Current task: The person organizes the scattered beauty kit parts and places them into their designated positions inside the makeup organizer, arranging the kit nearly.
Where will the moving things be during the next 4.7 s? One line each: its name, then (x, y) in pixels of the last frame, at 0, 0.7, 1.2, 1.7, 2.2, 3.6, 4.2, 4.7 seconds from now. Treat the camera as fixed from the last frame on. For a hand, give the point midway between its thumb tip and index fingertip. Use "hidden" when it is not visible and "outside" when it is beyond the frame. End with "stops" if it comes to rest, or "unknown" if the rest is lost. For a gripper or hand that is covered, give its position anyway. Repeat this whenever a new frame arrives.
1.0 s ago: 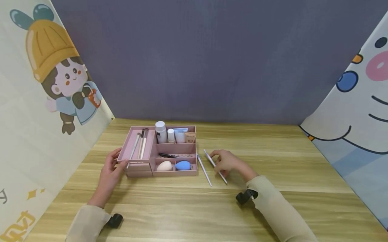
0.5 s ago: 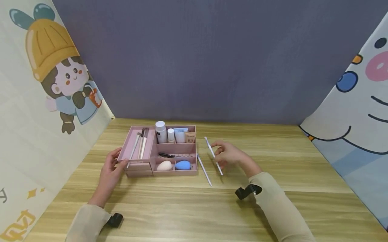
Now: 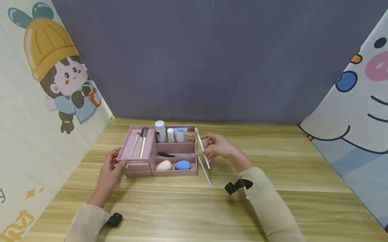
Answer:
slim white makeup brush: (202, 149) (180, 143) (163, 143) (154, 139) (150, 138) (146, 144) stops
right hand: (203, 146) (180, 141) (163, 140) (154, 137) (150, 137) (167, 136) (191, 144) (205, 158)

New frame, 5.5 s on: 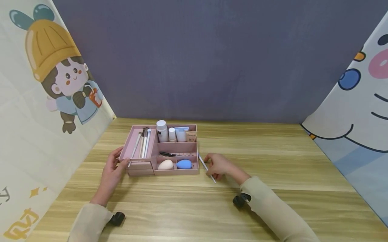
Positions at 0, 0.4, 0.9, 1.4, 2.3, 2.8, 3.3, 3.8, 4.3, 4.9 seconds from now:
slim white makeup brush: (207, 169) (212, 167) (215, 166) (215, 163) (208, 148) (195, 141) (180, 143) (164, 143) (153, 140) (144, 137)
right hand: (208, 170) (214, 169) (216, 168) (216, 164) (210, 148) (196, 142) (181, 143) (163, 142) (153, 141) (144, 138)

